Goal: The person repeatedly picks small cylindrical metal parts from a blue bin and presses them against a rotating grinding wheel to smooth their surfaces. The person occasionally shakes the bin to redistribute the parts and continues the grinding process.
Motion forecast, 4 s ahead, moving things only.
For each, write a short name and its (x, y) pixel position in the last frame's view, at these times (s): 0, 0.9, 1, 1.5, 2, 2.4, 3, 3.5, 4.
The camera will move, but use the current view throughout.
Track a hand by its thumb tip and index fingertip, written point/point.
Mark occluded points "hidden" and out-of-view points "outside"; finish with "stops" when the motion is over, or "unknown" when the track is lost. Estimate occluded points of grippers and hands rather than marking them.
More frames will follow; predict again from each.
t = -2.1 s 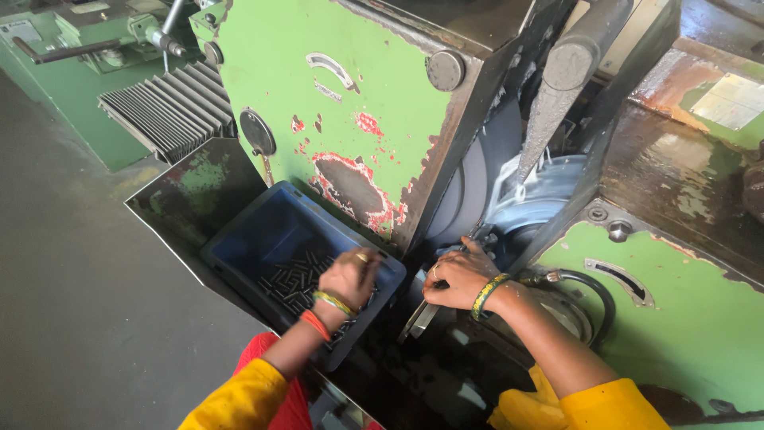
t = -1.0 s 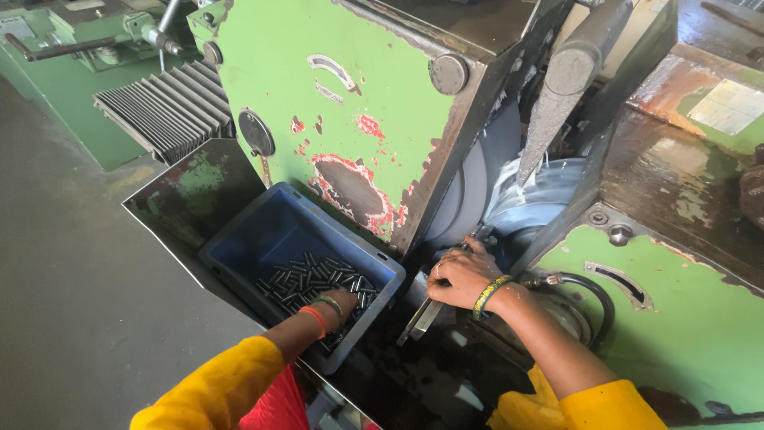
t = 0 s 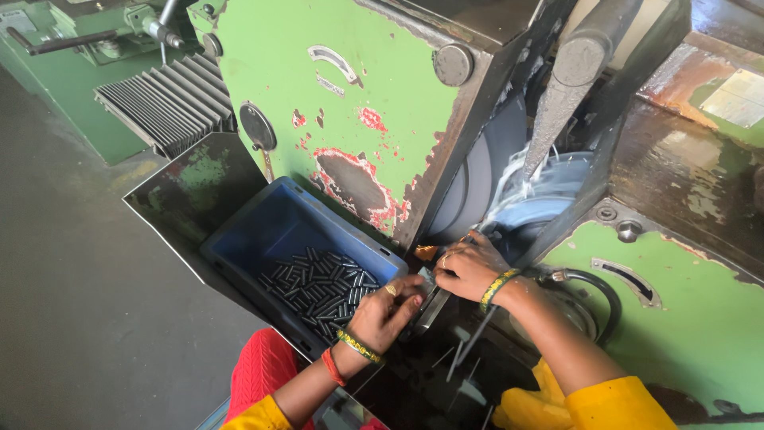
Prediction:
few small metal pins: hidden hidden hidden hidden (416, 313) (433, 312) (428, 304) (430, 292) (430, 288)
left hand: (417, 303)/(419, 280) (339, 325)/(350, 315) (342, 326)/(354, 317) (348, 313)/(358, 308) (414, 306)/(414, 295) (429, 319)/(421, 311) (419, 310)/(419, 300) (422, 297)/(422, 288) (427, 290)/(429, 282)

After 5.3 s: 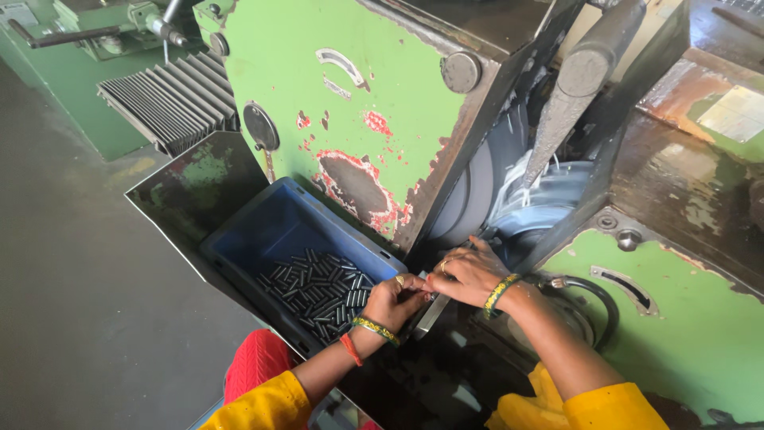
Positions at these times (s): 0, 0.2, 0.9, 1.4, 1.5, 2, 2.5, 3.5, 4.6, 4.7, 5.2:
blue plastic bin: (302, 268) (302, 268) (302, 268) (302, 268) (302, 268) (302, 268) (302, 268) (302, 268) (335, 255) stops
small metal pin: hidden hidden hidden hidden hidden (374, 267) (430, 279) hidden hidden hidden hidden
left hand: (427, 295)/(430, 287) (426, 292)/(438, 282) (343, 323)/(348, 315) (353, 320)/(366, 302) (367, 313)/(367, 306) (377, 279)/(377, 258) (419, 286)/(425, 276) (404, 251)/(409, 241) (282, 231)/(282, 199) (284, 231)/(283, 201) (284, 240)/(281, 205)
right hand: (434, 284)/(441, 279) (437, 297)/(446, 282) (441, 288)/(444, 287) (442, 286)/(444, 285) (442, 287)/(444, 286) (440, 287)/(443, 286) (443, 283)/(448, 274) (450, 274)/(449, 269) (463, 270)/(457, 263) (463, 268)/(458, 262) (463, 276)/(458, 268)

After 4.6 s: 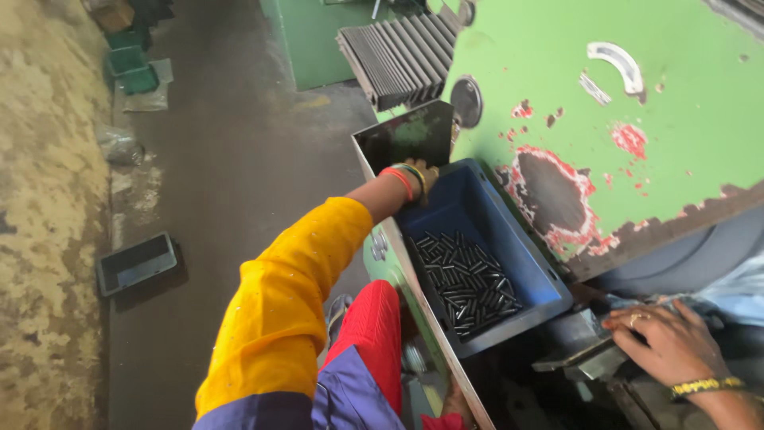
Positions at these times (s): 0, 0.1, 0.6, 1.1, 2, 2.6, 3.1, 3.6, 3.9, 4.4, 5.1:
blue plastic bin: (475, 256) (477, 253) (470, 254) (469, 253) (465, 266) (478, 243) (496, 219) (486, 233) (471, 229) (460, 251) (463, 260)
left hand: (423, 207)/(433, 175) (424, 207)/(432, 176) (419, 215)/(428, 179) (420, 219)/(425, 185) (430, 201)/(440, 179) (421, 169)/(428, 143) (461, 164)/(466, 152) (441, 195)/(455, 160) (452, 166)/(469, 133) (428, 190)/(444, 161) (414, 199)/(435, 172)
right hand: (618, 335)/(610, 322) (620, 333)/(611, 321) (617, 342)/(610, 329) (619, 348)/(617, 304) (499, 367)/(500, 370) (531, 381)/(530, 385) (551, 404)/(548, 385) (530, 410)/(528, 398) (515, 376)/(515, 379) (504, 376)/(514, 379) (496, 409)/(527, 352)

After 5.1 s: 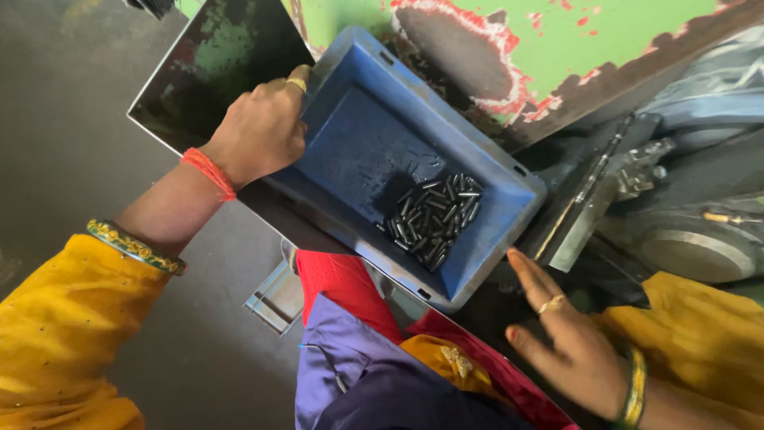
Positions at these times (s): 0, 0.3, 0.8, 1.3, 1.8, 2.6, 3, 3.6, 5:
blue plastic bin: (396, 170) (400, 170) (387, 169) (383, 162) (379, 164) (385, 156) (398, 150) (379, 156) (404, 171)
left hand: (293, 125)/(298, 68) (296, 132)/(297, 72) (287, 118)/(294, 63) (281, 125)/(284, 78) (294, 127)/(281, 84) (328, 116)/(306, 77) (344, 110)/(315, 69) (430, 194)/(433, 188) (336, 122)/(314, 59)
right hand: (511, 329)/(518, 251) (473, 316)/(453, 258) (463, 283)/(429, 252) (513, 278)/(467, 236) (581, 245)/(558, 198) (556, 219)/(538, 193) (562, 214)/(545, 189) (562, 222)/(545, 196) (557, 232)/(541, 201)

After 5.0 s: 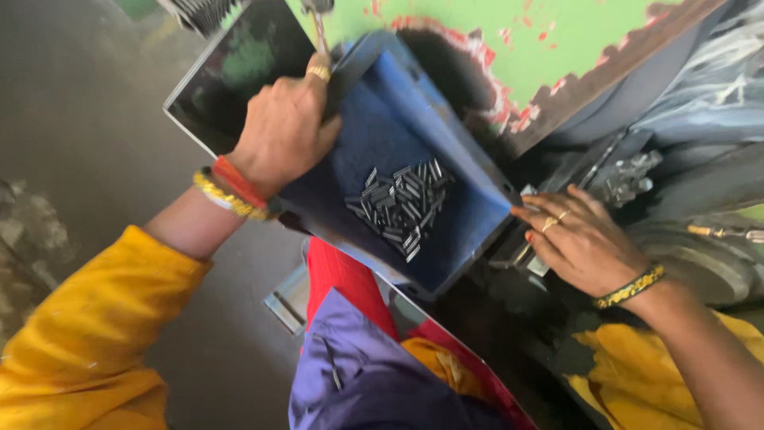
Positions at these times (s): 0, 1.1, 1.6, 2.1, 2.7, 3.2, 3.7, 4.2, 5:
blue plastic bin: (392, 167) (396, 165) (386, 177) (378, 186) stops
left hand: (333, 118)/(317, 62) (322, 107)/(309, 76) (336, 111)/(316, 58) (439, 195)/(446, 189) (450, 199)/(454, 183) (517, 235)/(531, 224) (412, 182)/(413, 178) (431, 202)/(431, 204) (428, 193)/(431, 193)
right hand: (531, 238)/(519, 208) (529, 238)/(516, 207) (536, 233)/(522, 203) (534, 233)/(518, 203) (552, 241)/(540, 200) (571, 222)/(560, 183) (531, 225)/(530, 209) (541, 214)/(544, 207) (543, 216)/(546, 208)

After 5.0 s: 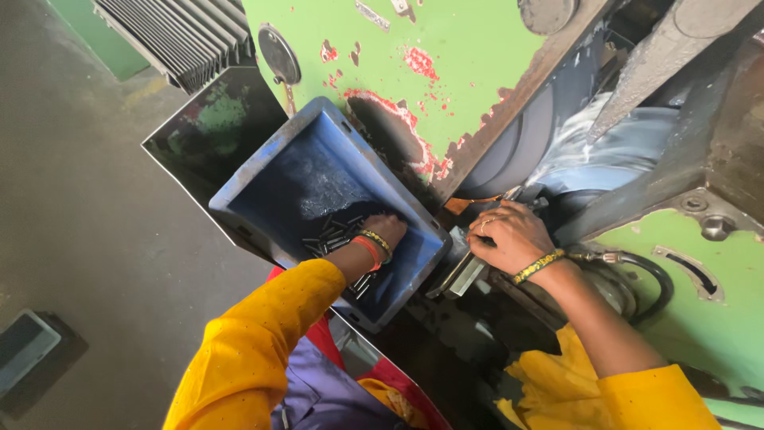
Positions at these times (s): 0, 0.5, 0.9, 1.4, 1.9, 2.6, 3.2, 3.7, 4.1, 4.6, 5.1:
left hand: (391, 231)/(394, 231) (458, 281)/(462, 259) (459, 275)/(461, 260) (417, 237)/(418, 229) (366, 259)/(363, 259) (450, 269)/(449, 252) (463, 255)/(476, 242) (372, 245)/(370, 227) (380, 251)/(380, 246) (375, 259)/(375, 256) (415, 260)/(417, 250)
right hand: (471, 241)/(475, 236) (478, 239)/(479, 237) (480, 239)/(480, 236) (474, 252)/(476, 246) (473, 250)/(477, 247) (480, 241)/(483, 237) (471, 259)/(476, 244) (473, 249)/(477, 246) (476, 248)/(480, 245) stops

